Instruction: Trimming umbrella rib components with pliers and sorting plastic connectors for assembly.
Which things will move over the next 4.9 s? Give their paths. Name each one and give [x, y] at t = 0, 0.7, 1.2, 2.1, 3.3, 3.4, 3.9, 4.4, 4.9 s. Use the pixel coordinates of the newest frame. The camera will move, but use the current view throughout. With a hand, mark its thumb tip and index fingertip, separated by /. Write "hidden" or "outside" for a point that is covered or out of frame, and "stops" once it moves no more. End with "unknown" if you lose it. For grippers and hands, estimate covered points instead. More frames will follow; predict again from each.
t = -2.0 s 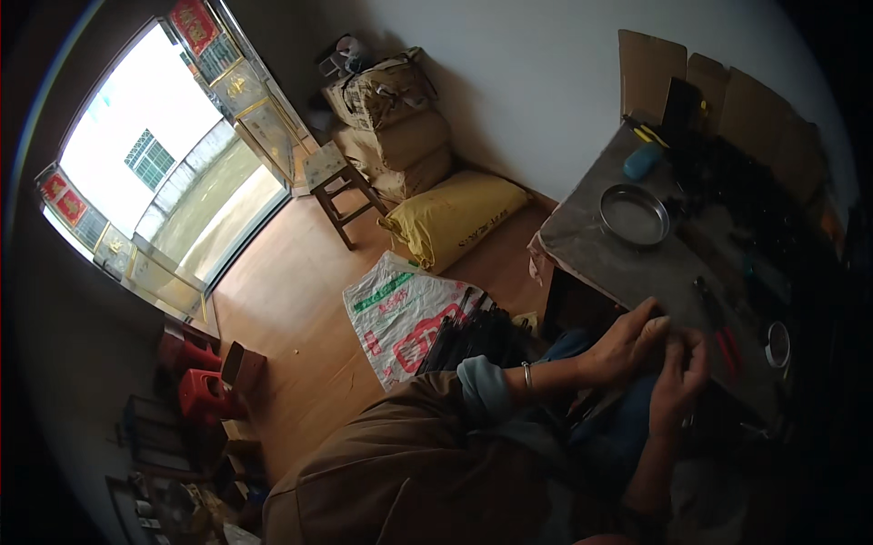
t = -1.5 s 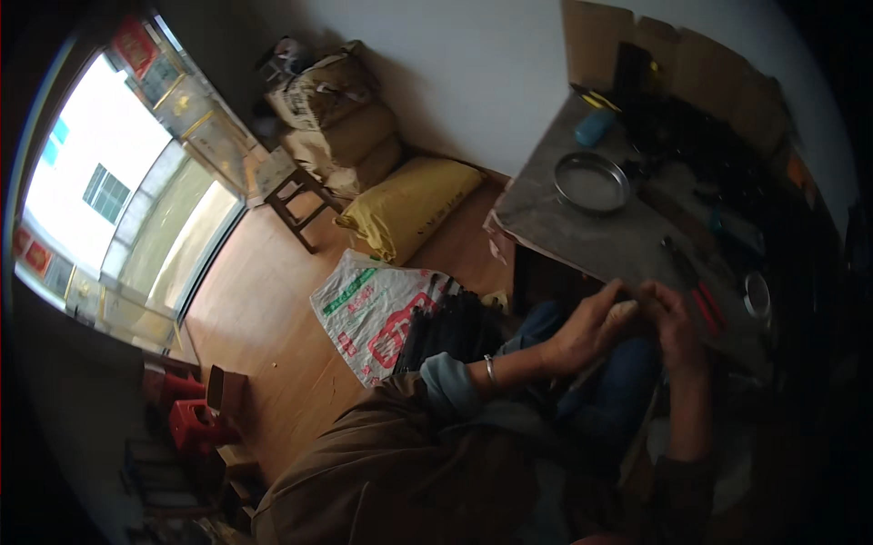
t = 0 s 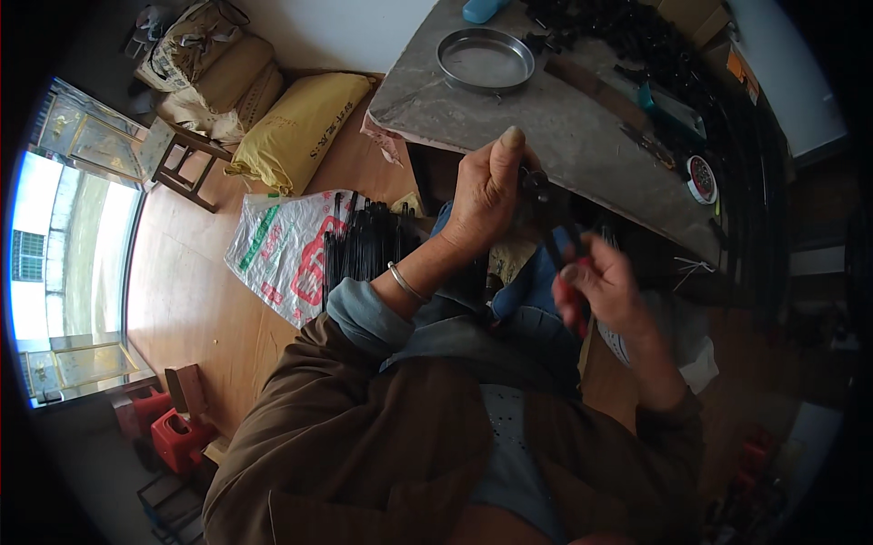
red-handled pliers: [562, 252] [568, 238] [570, 238] [544, 280] [702, 156] [711, 157] [694, 161] [706, 156] [634, 179]
bundle of black umbrella ribs: [502, 238] [482, 258] [475, 263] [481, 263] [502, 229] [509, 232] [507, 243] [521, 253] [525, 247]
left hand: [511, 129]/[532, 175] [489, 137]/[524, 189] [492, 139]/[524, 192] [507, 145]/[531, 216] [491, 140]/[521, 192] [498, 141]/[527, 195] [503, 146]/[528, 203] [515, 158]/[546, 215] [541, 180]/[569, 169]
right hand: [573, 269]/[572, 257] [566, 273]/[564, 257] [570, 264]/[567, 250] [545, 278]/[524, 318] [700, 165]/[705, 164] [707, 167]/[710, 167] [695, 168]/[699, 169] [703, 163]/[707, 170] [609, 173]/[600, 181]

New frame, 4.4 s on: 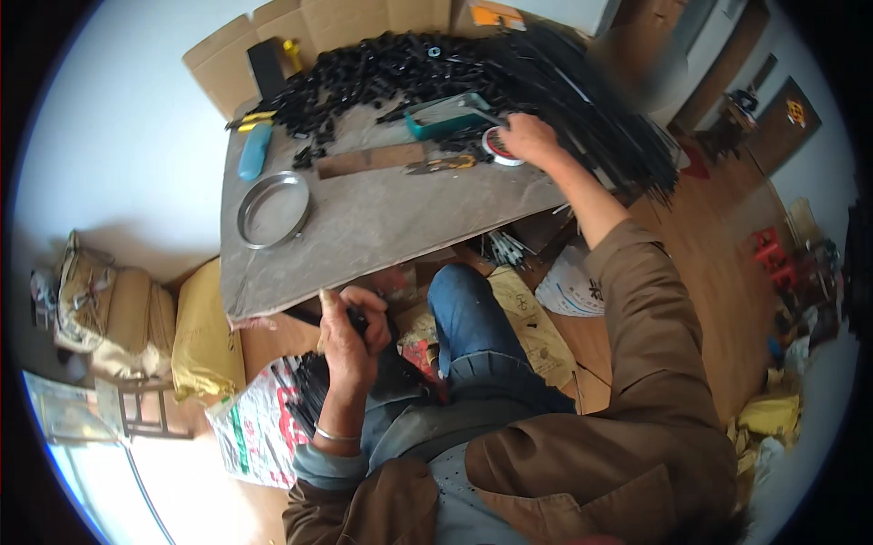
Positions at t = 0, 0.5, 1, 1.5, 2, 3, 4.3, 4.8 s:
red-handled pliers: [499, 121] [410, 230] [374, 259] [349, 273] [351, 283] [356, 287] [397, 321] [430, 322]
bundle of black umbrella ribs: [379, 352] [378, 346] [366, 355] [365, 356] [360, 363] [362, 361] [355, 372] [366, 372]
left hand: [320, 292]/[378, 308] [343, 296]/[361, 267] [317, 312]/[337, 281] [319, 313]/[334, 283] [310, 315]/[331, 288] [311, 316]/[333, 288] [296, 304]/[354, 316] [310, 294]/[362, 318]
right hand: [500, 130]/[510, 130] [388, 245]/[390, 254] [348, 270]/[348, 277] [328, 278]/[337, 280] [328, 291]/[333, 308] [333, 292]/[335, 305] [395, 339]/[403, 324] [419, 341]/[426, 338]

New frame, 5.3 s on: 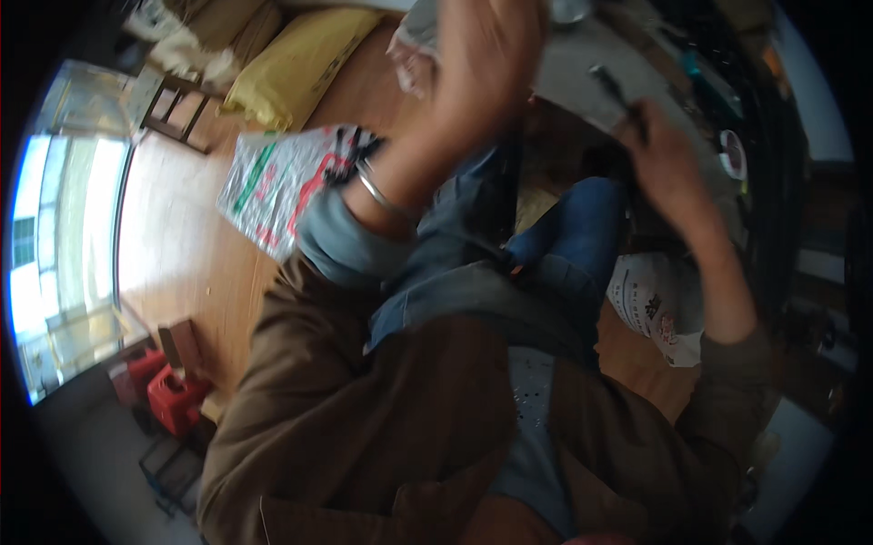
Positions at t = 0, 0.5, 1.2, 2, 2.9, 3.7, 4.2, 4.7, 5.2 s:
red-handled pliers: [637, 124] [655, 96] [666, 101] [654, 94] [655, 96] [647, 104] stops
bundle of black umbrella ribs: [510, 150] [342, 171] [380, 207] [374, 237] hidden hidden hidden hidden hidden
left hand: outside [314, 94]/[310, 91] [413, 156]/[397, 156] [337, 268]/[338, 277] [524, 10]/outside [490, 5]/outside [477, 19]/outside [484, 19]/outside [484, 17]/outside
right hand: [623, 129]/[631, 114] [645, 96]/[658, 80] [670, 105]/[676, 91] [666, 99]/[670, 85] [641, 91]/[646, 80] [649, 91]/[646, 87] [628, 108]/[629, 101] [627, 106]/[626, 101] [625, 108]/[623, 103]

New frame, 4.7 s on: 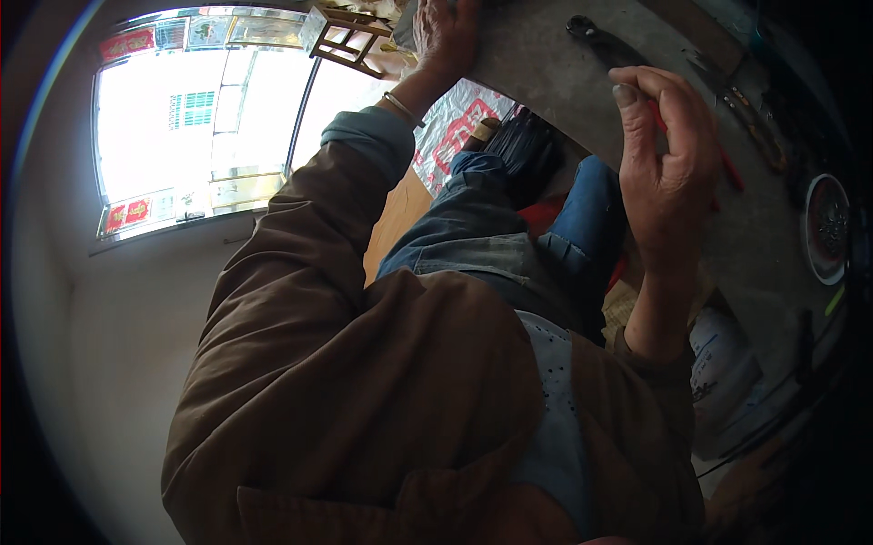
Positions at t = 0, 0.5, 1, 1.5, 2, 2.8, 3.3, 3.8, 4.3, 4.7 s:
left hand: outside outside outside outside outside outside [403, 126]/[376, 111] [413, 255]/[403, 247] [419, 276]/[416, 274] [408, 315]/[414, 314]
right hand: [621, 89]/[623, 80] [618, 93]/[621, 84] [645, 82]/[639, 71] [607, 80]/[601, 64] [603, 82]/[598, 67] [593, 90]/[584, 77] [472, 71]/[476, 62] [376, 177]/[376, 173] [335, 205]/[339, 200] [317, 306]/[320, 299]

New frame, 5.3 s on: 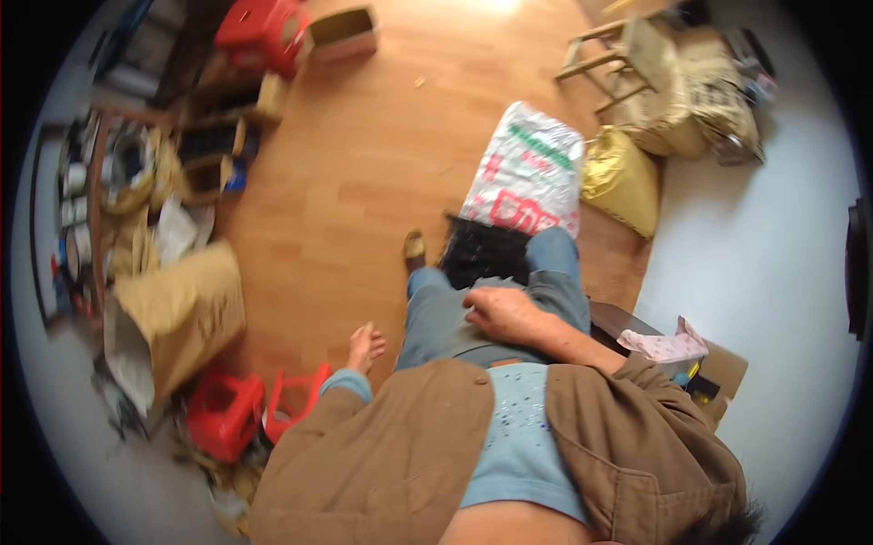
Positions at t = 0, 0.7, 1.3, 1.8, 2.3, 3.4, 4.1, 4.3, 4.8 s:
translucent plastic bag with red logo: hidden [779, 94] [779, 94] [755, 75] [808, 152] [746, 275] [755, 293] [748, 314] [740, 314]
left hand: [370, 322]/[374, 324] [602, 175]/[590, 178] [746, 93]/[738, 92] [754, 70]/[758, 69] [818, 149]/[816, 148] [725, 247]/[722, 279] [735, 285]/[732, 294] [745, 298]/[739, 303] [756, 308]/[752, 312]
right hand: [472, 319]/[472, 307] [630, 189]/[623, 188] [674, 181]/[666, 185] [695, 154]/[686, 158] [751, 159]/[751, 167] [737, 280]/[740, 294] [767, 310]/[758, 315] [743, 330]/[734, 338] [734, 309]/[728, 314]

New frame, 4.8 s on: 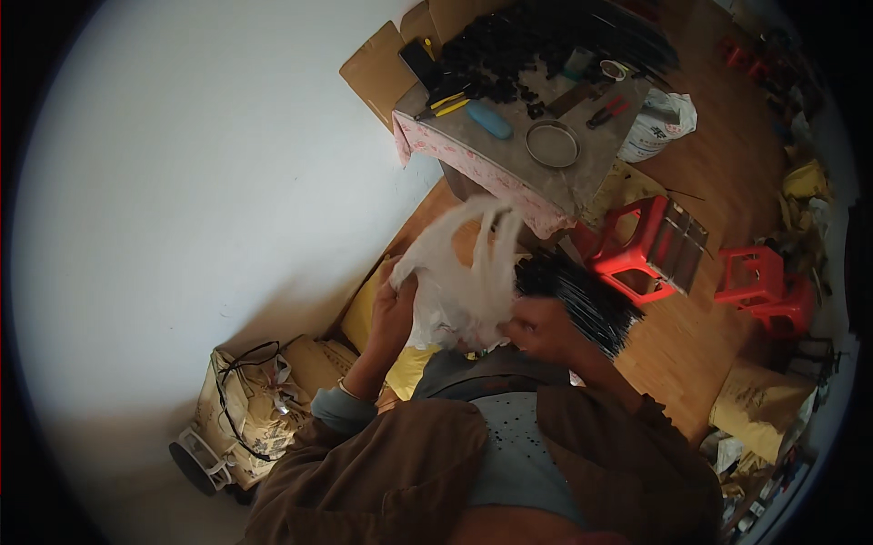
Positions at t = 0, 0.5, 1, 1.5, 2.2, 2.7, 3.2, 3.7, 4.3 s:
translucent plastic bag with red logo: [460, 283] [458, 217] [458, 57] outside [490, 1] [507, 13] [510, 16] [501, 19] [501, 19]
left hand: [410, 277]/[413, 261] [415, 214]/[401, 189] outside outside outside outside outside outside [529, 18]/[537, 21]
right hand: [504, 329]/[522, 326] [464, 260]/[456, 255] [470, 164]/[465, 161] [520, 62]/[520, 53] [533, 42]/[533, 53] [555, 62]/[538, 53] stops

